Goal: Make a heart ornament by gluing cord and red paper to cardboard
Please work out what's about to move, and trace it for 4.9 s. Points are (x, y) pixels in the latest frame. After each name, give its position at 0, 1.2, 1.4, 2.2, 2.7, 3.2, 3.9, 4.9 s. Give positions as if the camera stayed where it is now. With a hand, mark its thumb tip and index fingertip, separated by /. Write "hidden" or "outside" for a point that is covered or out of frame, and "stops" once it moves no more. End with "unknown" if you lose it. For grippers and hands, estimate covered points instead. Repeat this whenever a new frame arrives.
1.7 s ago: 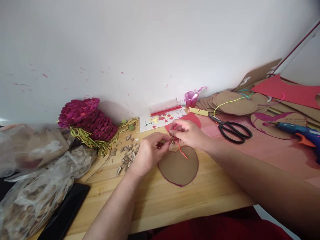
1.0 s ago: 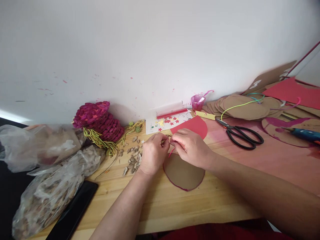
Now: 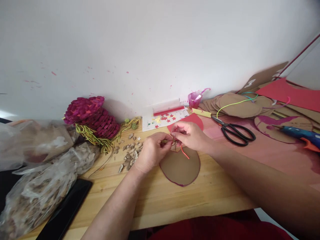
left hand: (170, 142)/(172, 142) (164, 133)/(165, 134) (163, 134)/(164, 135) (166, 144)/(169, 146) (171, 146)/(170, 149) (172, 144)/(172, 144) (174, 137)/(170, 139) (171, 137)/(167, 142)
right hand: (171, 134)/(173, 135) (169, 139)/(172, 139) (169, 139)/(171, 139) (176, 139)/(174, 141) (173, 138)/(173, 141) (174, 145)/(173, 143) (173, 143)/(174, 141) (175, 132)/(176, 130)

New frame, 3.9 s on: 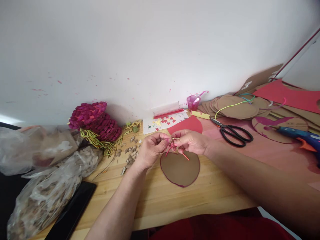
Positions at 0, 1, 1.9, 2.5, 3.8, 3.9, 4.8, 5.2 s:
left hand: (174, 140)/(170, 142) (170, 140)/(167, 144) (170, 140)/(166, 145) (169, 136)/(166, 143) (168, 133)/(166, 140) (168, 133)/(166, 140) (169, 133)/(167, 138) (167, 132)/(166, 137)
right hand: (173, 145)/(174, 144) (175, 135)/(175, 133) (172, 138)/(168, 136) (172, 137)/(167, 136) (171, 137)/(171, 137) (173, 135)/(172, 136) (170, 138)/(170, 140) (171, 137)/(168, 137)

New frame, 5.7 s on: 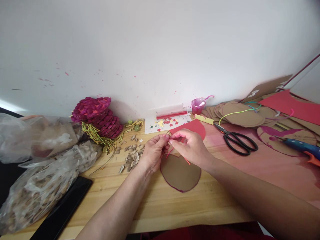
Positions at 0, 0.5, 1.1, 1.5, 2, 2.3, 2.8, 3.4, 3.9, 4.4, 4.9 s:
left hand: (170, 134)/(169, 139) (171, 135)/(167, 140) (170, 135)/(169, 139) (172, 136)/(169, 139) (169, 139)/(168, 142) (168, 143)/(169, 144) (169, 142)/(170, 143) (173, 142)/(171, 144) (172, 143)/(171, 145) (172, 141)/(169, 143) (170, 137)/(167, 140)
right hand: (172, 140)/(170, 140) (175, 139)/(173, 140) (171, 140)/(171, 140) (175, 140)/(174, 143) (175, 141)/(171, 145) (176, 141)/(172, 147) (173, 141)/(172, 143) (177, 141)/(172, 145) (177, 139)/(171, 142) (173, 140)/(173, 139) (169, 142)/(170, 144)

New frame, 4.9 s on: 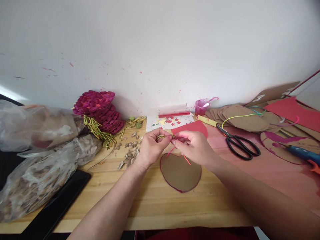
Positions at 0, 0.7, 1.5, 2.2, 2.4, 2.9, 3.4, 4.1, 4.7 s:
tangled pink and yellow-green cords: (174, 142) (174, 141) (176, 144) (178, 145) (178, 145) (179, 147) (177, 144) stops
left hand: (173, 136)/(170, 139) (173, 134)/(168, 136) (173, 139)/(172, 141) (176, 142)/(175, 142) (179, 140)/(176, 141) (179, 144)/(177, 146) (176, 139)/(172, 141) (173, 136)/(170, 137) (172, 135)/(169, 137)
right hand: (172, 141)/(172, 143) (175, 139)/(175, 140) (179, 136)/(174, 137) (175, 137)/(175, 138) (174, 138)/(176, 138) (174, 140)/(176, 141) (178, 132)/(181, 135) (177, 138)/(177, 138) (175, 138)/(176, 140)

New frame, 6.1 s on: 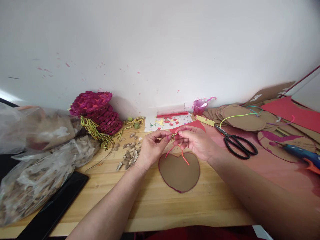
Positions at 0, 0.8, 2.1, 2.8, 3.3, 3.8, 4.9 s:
right hand: (177, 133)/(177, 133) (175, 135)/(174, 136) (173, 140)/(173, 139) (173, 137)/(176, 139) (171, 138)/(174, 141) (174, 137)/(178, 140) (173, 136)/(177, 138)

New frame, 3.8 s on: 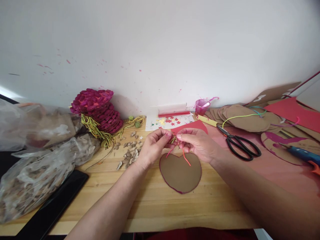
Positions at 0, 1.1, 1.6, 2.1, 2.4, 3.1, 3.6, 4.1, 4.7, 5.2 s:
left hand: (173, 134)/(172, 138) (171, 137)/(173, 135) (171, 134)/(171, 137) (172, 136)/(172, 137) (175, 139)/(173, 137) stops

